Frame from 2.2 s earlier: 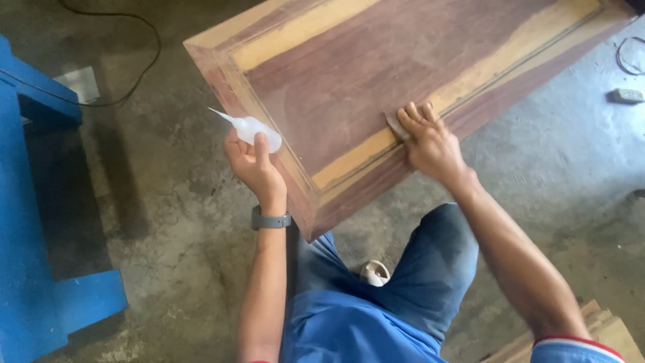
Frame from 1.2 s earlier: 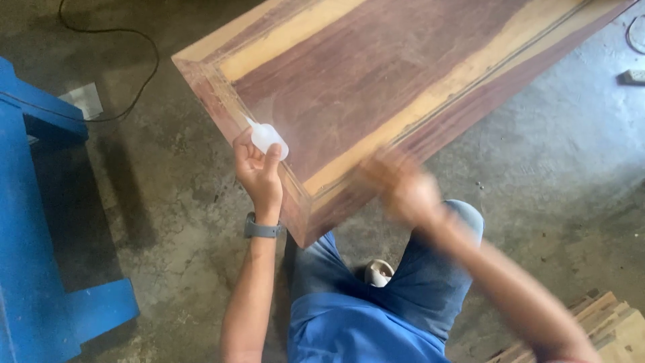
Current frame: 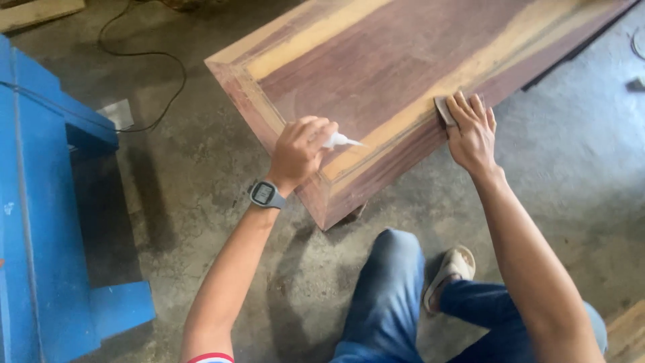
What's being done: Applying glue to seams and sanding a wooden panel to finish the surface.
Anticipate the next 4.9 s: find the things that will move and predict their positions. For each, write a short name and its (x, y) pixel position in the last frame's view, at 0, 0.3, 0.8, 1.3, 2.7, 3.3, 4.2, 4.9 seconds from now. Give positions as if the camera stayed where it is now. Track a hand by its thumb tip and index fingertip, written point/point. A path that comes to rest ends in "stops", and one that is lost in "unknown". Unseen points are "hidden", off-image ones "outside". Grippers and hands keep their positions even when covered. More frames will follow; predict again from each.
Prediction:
white plastic glue bottle with thin nozzle: (331, 139) (339, 136) (348, 135) (363, 122) (409, 96) (416, 91) stops
folded piece of sandpaper: (453, 109) (451, 110) (453, 111) (466, 101) stops
left hand: (333, 147)/(338, 125) (340, 141)/(348, 124) (351, 140)/(355, 124) (361, 126)/(367, 111) (402, 96)/(416, 87) (409, 89)/(424, 83) (414, 88)/(423, 82) (419, 89)/(426, 81)
right hand: (450, 125)/(448, 96) (450, 133)/(449, 101) (450, 132)/(450, 100) (463, 119)/(464, 90) stops

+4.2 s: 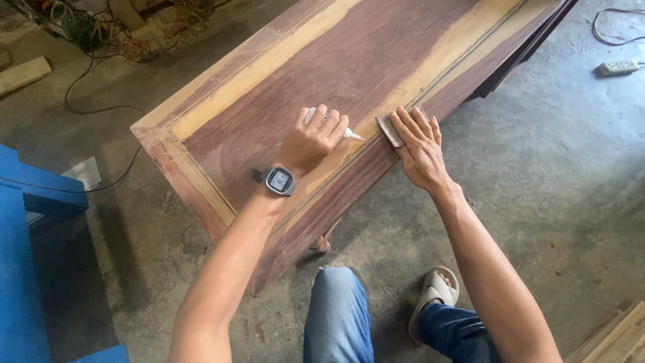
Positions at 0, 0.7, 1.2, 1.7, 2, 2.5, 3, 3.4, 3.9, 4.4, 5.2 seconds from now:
white plastic glue bottle with thin nozzle: (339, 128) (340, 127) (339, 127) (333, 138) (331, 139) (330, 140) (267, 140) (255, 141) (252, 144) (250, 144) (247, 149)
folded piece of sandpaper: (395, 128) (395, 128) (395, 129) (396, 127) (396, 127) (397, 127) (425, 54) (344, 102) (362, 156) (388, 114) (355, 174)
left hand: (336, 127)/(344, 120) (341, 127)/(347, 118) (341, 129)/(347, 121) (327, 137)/(337, 129) (321, 140)/(335, 131) (320, 139)/(336, 131) (280, 143)/(259, 127) (265, 143)/(244, 133) (259, 144)/(240, 135) stops
right hand: (397, 148)/(392, 115) (397, 147)/(392, 116) (397, 148)/(391, 116) (398, 149)/(392, 115) (399, 148)/(392, 115) (400, 149)/(393, 115) (431, 72)/(427, 62) (354, 109)/(344, 106) (381, 157)/(356, 154) (402, 120)/(382, 106) (364, 182)/(343, 171)

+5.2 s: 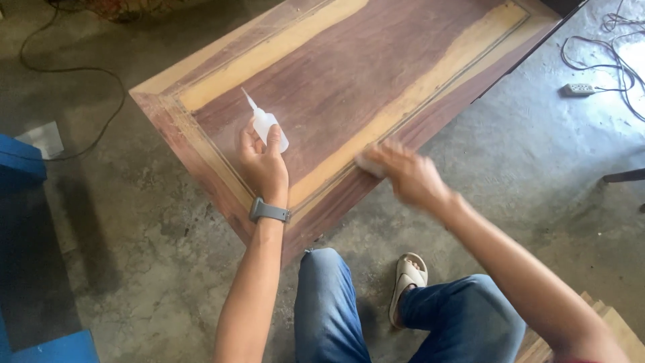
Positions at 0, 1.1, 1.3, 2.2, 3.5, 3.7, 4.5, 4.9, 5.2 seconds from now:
white plastic glue bottle with thin nozzle: (267, 127) (273, 128) (270, 128) (273, 127) (275, 124) (275, 125) (303, 147) (319, 150) (328, 149)
folded piece of sandpaper: (373, 162) (384, 130) (384, 164) (385, 133) (372, 161) (402, 113) (409, 127) stops
left hand: (277, 122)/(257, 114) (281, 128)/(261, 119) (279, 126)/(258, 117) (281, 127)/(259, 117) (289, 126)/(266, 112) (290, 126)/(268, 113) (315, 158)/(312, 130) (315, 160)/(322, 142) (322, 154)/(324, 145)
right hand: (381, 171)/(361, 159) (389, 150)/(377, 135) (396, 175)/(374, 165) (401, 141)/(379, 128) (380, 177)/(362, 162) (406, 118)/(396, 106) (402, 144)/(403, 121) stops

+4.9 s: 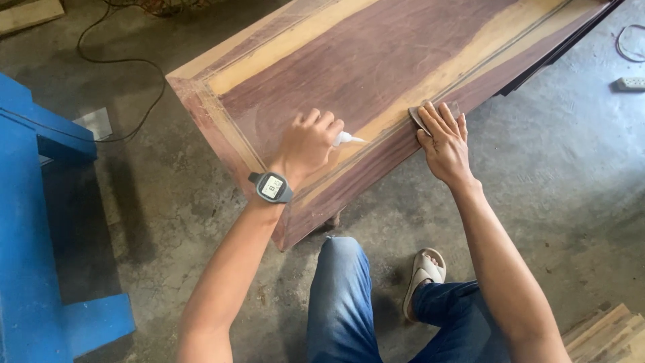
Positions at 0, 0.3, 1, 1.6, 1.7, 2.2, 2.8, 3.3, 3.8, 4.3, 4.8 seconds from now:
white plastic glue bottle with thin nozzle: (335, 136) (343, 135) (343, 135) (345, 136) (345, 137) (343, 138) (343, 138) (320, 138) (271, 138) (269, 138) (265, 141)
folded piece of sandpaper: (427, 117) (427, 117) (427, 117) (427, 117) (427, 117) (428, 117) (427, 117) (405, 126) (377, 123) (376, 146) (400, 111)
left hand: (331, 146)/(339, 128) (338, 140)/(340, 131) (330, 140)/(341, 131) (333, 139)/(340, 134) (334, 139)/(340, 136) (331, 137)/(337, 136) (333, 136)/(337, 135) (324, 154)/(318, 125) (278, 140)/(264, 124) (276, 135)/(262, 122) (271, 138)/(258, 125)
right hand: (419, 134)/(420, 110) (418, 134)/(420, 110) (417, 133)/(420, 109) (417, 133)/(420, 109) (417, 133)/(420, 109) (418, 133)/(420, 108) (416, 133)/(420, 108) (398, 138)/(395, 120) (370, 132)/(367, 127) (374, 150)/(379, 142) (400, 117)/(391, 108)

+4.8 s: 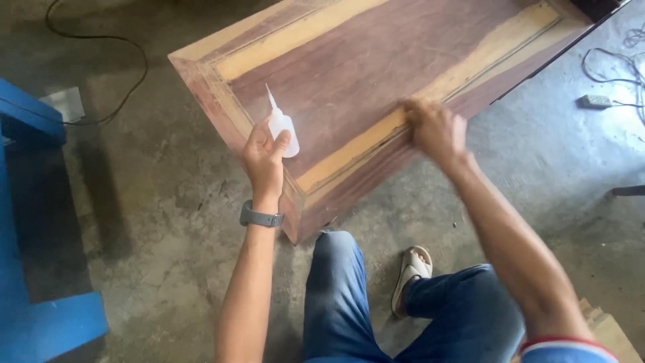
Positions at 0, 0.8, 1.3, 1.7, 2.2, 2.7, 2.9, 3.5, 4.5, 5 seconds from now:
white plastic glue bottle with thin nozzle: (281, 130) (282, 134) (280, 137) (283, 137) (285, 139) (307, 125) (399, 97) (426, 80) (449, 63) (453, 63)
folded piece of sandpaper: (414, 110) (370, 163) (390, 132) (403, 114) (450, 82) (508, 30) (514, 29) (537, 21) stops
left hand: (289, 128)/(275, 113) (287, 136)/(275, 119) (284, 136)/(275, 121) (288, 137)/(278, 123) (288, 140)/(280, 126) (312, 129)/(301, 110) (408, 110)/(400, 87) (432, 92)/(434, 69) (445, 76)/(453, 57) (450, 75)/(459, 54)
right hand: (414, 116)/(405, 106) (379, 175)/(370, 155) (384, 139)/(388, 120) (396, 119)/(398, 111) (444, 84)/(445, 82) (496, 36)/(495, 24) (503, 38)/(503, 22) (530, 27)/(531, 13) stops

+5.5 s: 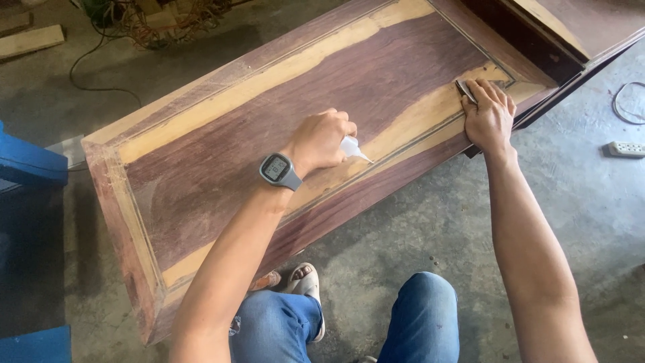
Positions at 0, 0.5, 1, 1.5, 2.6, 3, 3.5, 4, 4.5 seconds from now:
white plastic glue bottle with thin nozzle: (349, 147) (340, 150) (310, 132) (291, 125) (286, 125) (293, 124) (329, 144) (363, 134) (373, 133)
folded piece of sandpaper: (472, 91) (472, 91) (446, 96) (379, 129) (384, 153) (402, 149) (486, 88) stops
left hand: (344, 158)/(353, 138) (341, 164)/(347, 142) (327, 139)/(311, 118) (303, 126)/(288, 117) (296, 125)/(281, 119) (304, 126)/(289, 116) (340, 152)/(332, 129) (368, 149)/(370, 126) (371, 145)/(376, 129)
right hand: (462, 99)/(468, 82) (463, 98)/(468, 81) (438, 102)/(437, 92) (375, 136)/(371, 122) (380, 164)/(372, 149) (404, 162)/(394, 149) (475, 96)/(481, 79) stops

